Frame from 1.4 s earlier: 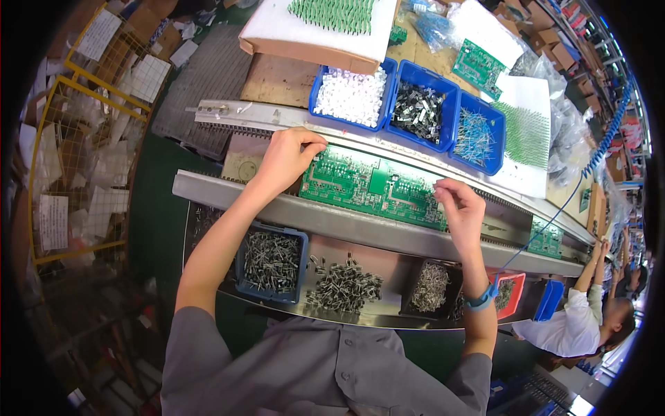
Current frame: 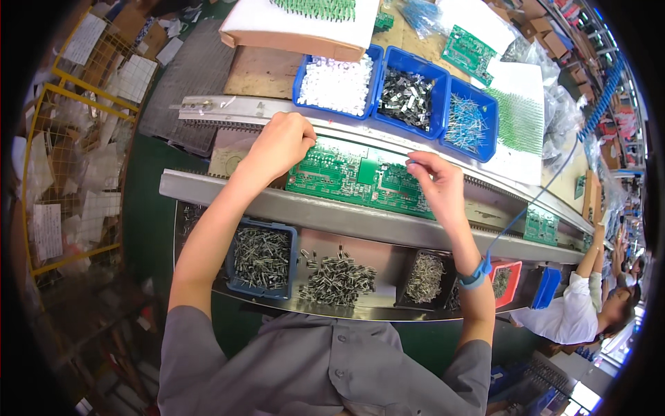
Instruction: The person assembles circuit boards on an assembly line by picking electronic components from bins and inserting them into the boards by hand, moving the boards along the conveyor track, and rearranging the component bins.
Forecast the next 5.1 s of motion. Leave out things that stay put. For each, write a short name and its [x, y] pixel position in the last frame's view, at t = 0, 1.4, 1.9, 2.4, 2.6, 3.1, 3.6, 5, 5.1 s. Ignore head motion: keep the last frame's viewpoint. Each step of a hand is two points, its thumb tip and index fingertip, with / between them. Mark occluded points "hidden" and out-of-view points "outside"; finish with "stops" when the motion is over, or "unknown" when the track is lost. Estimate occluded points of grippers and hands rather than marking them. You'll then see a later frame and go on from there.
small black component: [407, 162] [395, 157] [394, 157] [390, 158] [390, 158] [385, 159] [394, 163] hidden hidden
small green leaded component: hidden hidden hidden hidden hidden hidden hidden [302, 50] [315, 87]
left hand: [309, 141]/[311, 137] [349, 224]/[353, 201] [350, 223]/[351, 204] unknown
right hand: [411, 165]/[410, 154] [399, 159]/[396, 151] [400, 160]/[397, 153] [398, 160]/[393, 156] [398, 161]/[393, 156] [394, 164]/[389, 158] [399, 169]/[395, 159] [511, 176]/[511, 173] [513, 170]/[513, 167]

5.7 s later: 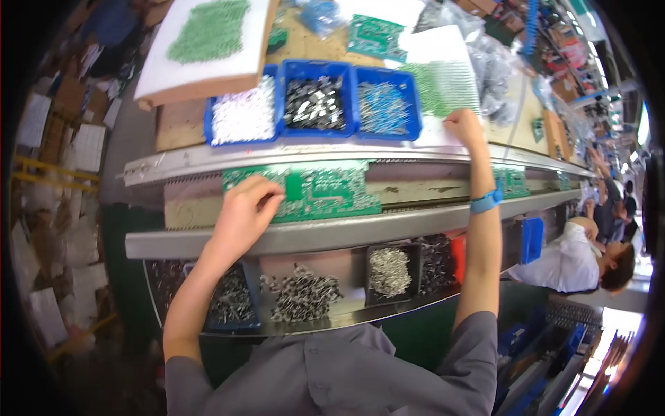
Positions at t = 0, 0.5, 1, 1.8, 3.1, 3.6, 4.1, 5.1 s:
small green leaded component: [283, 196] [300, 198] [301, 198] [305, 198] hidden hidden hidden hidden
small green leaded component: hidden hidden hidden hidden [218, 56] [229, 71] [350, 236] [355, 247]
left hand: [278, 197]/[278, 192] [296, 201]/[294, 198] [297, 200]/[295, 197] [301, 200]/[299, 197] [212, 61]/[214, 54] [227, 80]/[227, 74] [341, 236]/[344, 229] [344, 247]/[347, 240]
right hand: [447, 125]/[446, 123] [452, 122]/[452, 121] [461, 121]/[462, 118] [461, 125]/[457, 117] [397, 183]/[391, 173] [384, 211]/[382, 203] [366, 245]/[369, 224] [361, 252]/[358, 226]

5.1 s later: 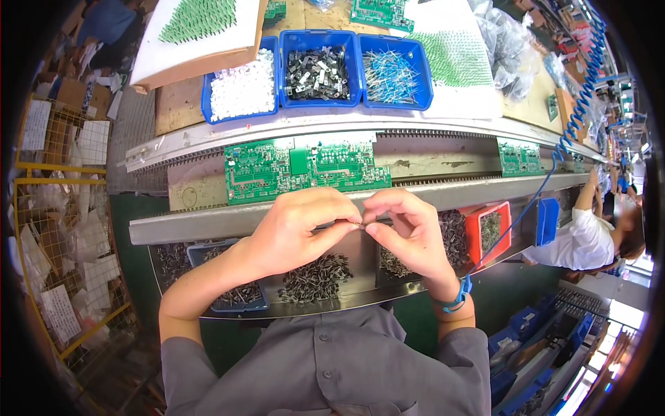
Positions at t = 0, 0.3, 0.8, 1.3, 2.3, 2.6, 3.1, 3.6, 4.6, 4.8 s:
small green leaded component: [363, 224] [360, 239] [345, 229] [385, 162] [387, 165] hidden hidden hidden hidden hidden
small black capacitor: hidden hidden hidden hidden hidden hidden [318, 276] [342, 279] [347, 157] [348, 154]
left hand: [350, 223]/[354, 216] [351, 244]/[355, 235] [340, 232]/[342, 226] [379, 166]/[380, 162] [381, 166]/[382, 162] [384, 165]/[384, 164] [370, 193]/[368, 186] [316, 258]/[320, 253] [318, 265]/[324, 257] [321, 265]/[325, 257]
right hand: [369, 229]/[365, 200] [363, 241]/[358, 210] [340, 279]/[335, 259] [327, 282]/[321, 273] [327, 281]/[324, 277] [326, 285]/[323, 281] [327, 287]/[321, 279] [350, 280]/[347, 271] [355, 160]/[347, 155] [355, 160]/[349, 153]

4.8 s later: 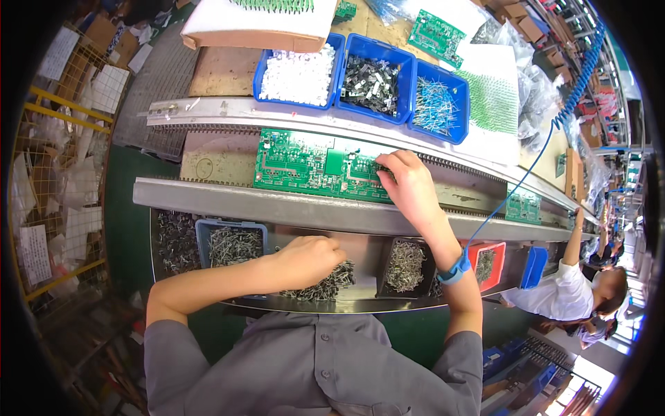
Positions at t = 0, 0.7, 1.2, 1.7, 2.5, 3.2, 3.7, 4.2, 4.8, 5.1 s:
small black capacitor: hidden [293, 181] [284, 150] [287, 151] hidden hidden hidden hidden hidden hidden
small black capacitor: hidden hidden hidden hidden [346, 265] [373, 168] [374, 166] hidden hidden hidden
small black capacitor: hidden hidden hidden hidden hidden hidden hidden [279, 179] [281, 147] [282, 147]
left hand: [325, 266]/[331, 259] [286, 186]/[290, 179] [276, 156]/[283, 145] [278, 158]/[287, 146] [313, 253]/[314, 249] [316, 255]/[315, 250] [311, 259]/[318, 253] [272, 182]/[276, 175] [274, 156]/[282, 138] [272, 156]/[283, 139]
right hand: [383, 173]/[380, 165] [362, 229]/[361, 221] [344, 265]/[339, 260] [340, 263]/[339, 259] [357, 267]/[350, 260] [381, 170]/[376, 166] [380, 171]/[376, 164] [367, 237]/[365, 230] [358, 268]/[352, 261] [354, 269]/[350, 263]

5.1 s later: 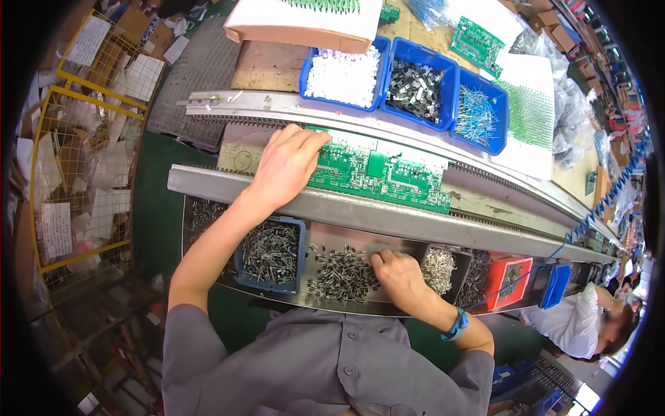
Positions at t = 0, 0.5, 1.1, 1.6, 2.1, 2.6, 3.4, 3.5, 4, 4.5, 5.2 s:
small black capacitor: hidden hidden [363, 263] [408, 234] [411, 172] [405, 170] hidden hidden hidden hidden hidden
small black capacitor: hidden hidden hidden hidden hidden hidden [356, 245] [344, 219] [336, 155] [338, 152] hidden
left hand: [314, 154]/[326, 137] [314, 155]/[328, 137] [315, 155]/[328, 136] [343, 225]/[349, 218] [349, 257]/[350, 255] [350, 257]/[351, 255] [344, 249]/[349, 242] [339, 222]/[340, 216] [327, 158]/[334, 151] [330, 158]/[339, 146] [332, 163]/[342, 152]
right hand: [384, 271]/[381, 266] [379, 275]/[374, 268] [381, 276]/[369, 264] [414, 236]/[411, 229] [420, 177]/[414, 173] [413, 175]/[406, 172] [398, 213]/[395, 202] [383, 249]/[378, 240] [363, 262]/[361, 257] [366, 267]/[362, 260] [366, 280]/[364, 273]

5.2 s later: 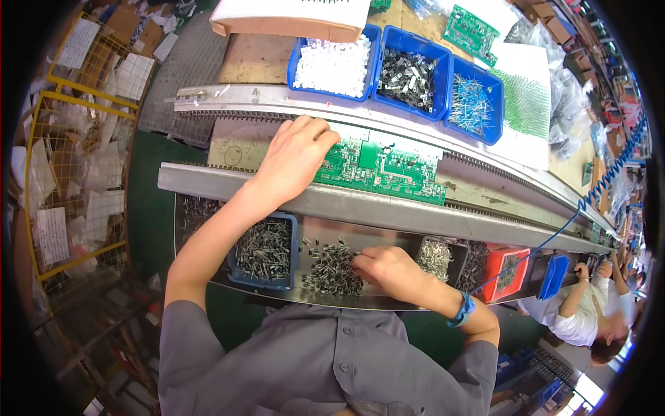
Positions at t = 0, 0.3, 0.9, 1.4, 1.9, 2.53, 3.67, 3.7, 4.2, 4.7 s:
small black capacitor: [353, 262] [378, 227] [394, 159] [396, 159] [395, 159] hidden hidden hidden hidden hidden
small black capacitor: hidden hidden hidden hidden [343, 207] [333, 146] [347, 142] [347, 142] hidden hidden
left hand: [324, 155]/[333, 143] [337, 244]/[339, 240] [341, 253]/[341, 249] [342, 262]/[347, 258] [334, 212]/[338, 205] [322, 151]/[330, 144] [332, 149]/[343, 138] [330, 148]/[341, 137] [257, 203]/[258, 195] [255, 245]/[259, 237]
right hand: [361, 274]/[359, 266] [388, 232]/[383, 225] [403, 164]/[396, 160] [400, 165]/[398, 159] [400, 165]/[398, 156] [286, 271]/[286, 264] [289, 263]/[284, 252] [293, 260]/[285, 249] [290, 253]/[288, 248] [284, 250]/[283, 243]

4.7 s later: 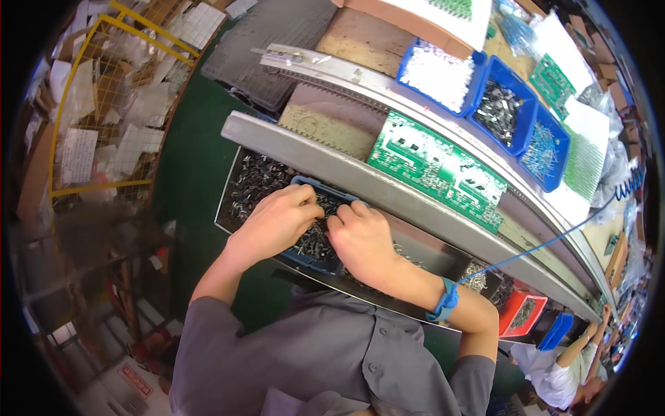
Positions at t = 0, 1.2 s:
small dark leaded component: [328, 220] [492, 197]
right hand: [337, 234]/[337, 228] [493, 200]/[494, 194]

